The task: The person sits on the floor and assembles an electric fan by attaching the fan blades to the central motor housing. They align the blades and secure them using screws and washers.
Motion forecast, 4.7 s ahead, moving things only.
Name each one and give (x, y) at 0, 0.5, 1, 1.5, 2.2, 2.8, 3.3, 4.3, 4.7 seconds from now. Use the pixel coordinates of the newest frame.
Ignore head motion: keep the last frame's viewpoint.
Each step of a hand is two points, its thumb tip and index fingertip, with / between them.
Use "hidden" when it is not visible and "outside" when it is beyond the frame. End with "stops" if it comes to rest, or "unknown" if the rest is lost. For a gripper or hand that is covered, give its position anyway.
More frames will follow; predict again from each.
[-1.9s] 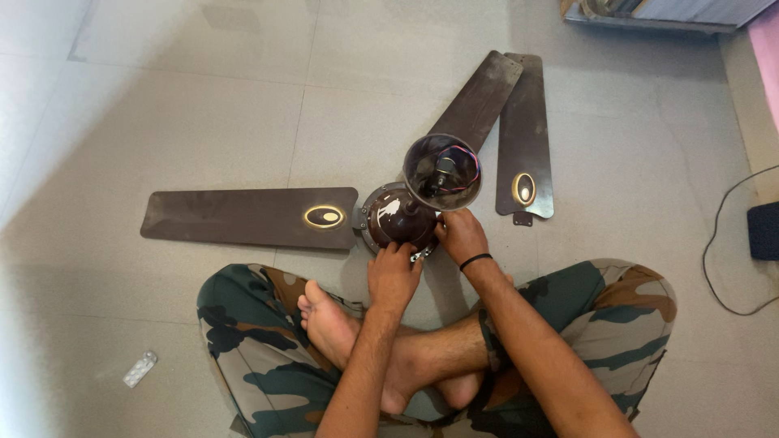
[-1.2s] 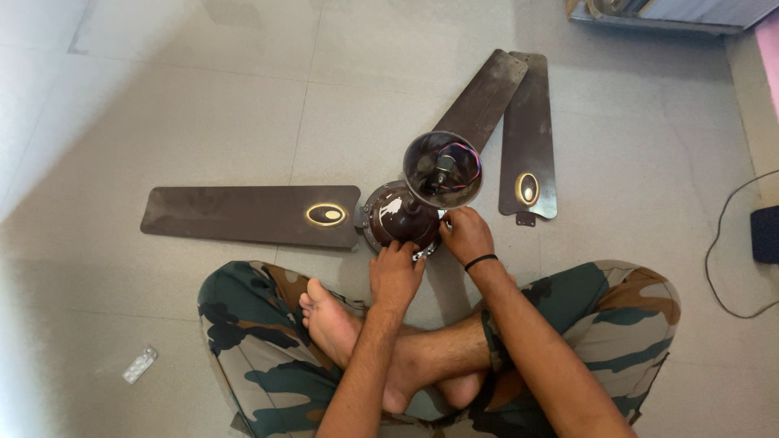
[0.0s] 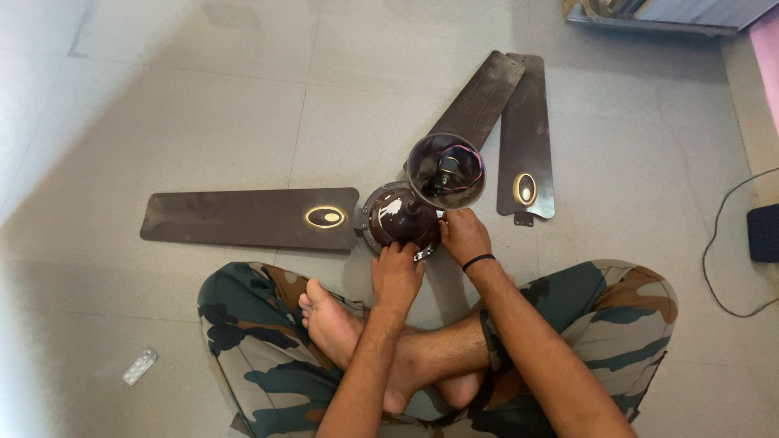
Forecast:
left hand: (422, 264)/(415, 251) (424, 234)/(380, 202) (420, 226)/(397, 199) stops

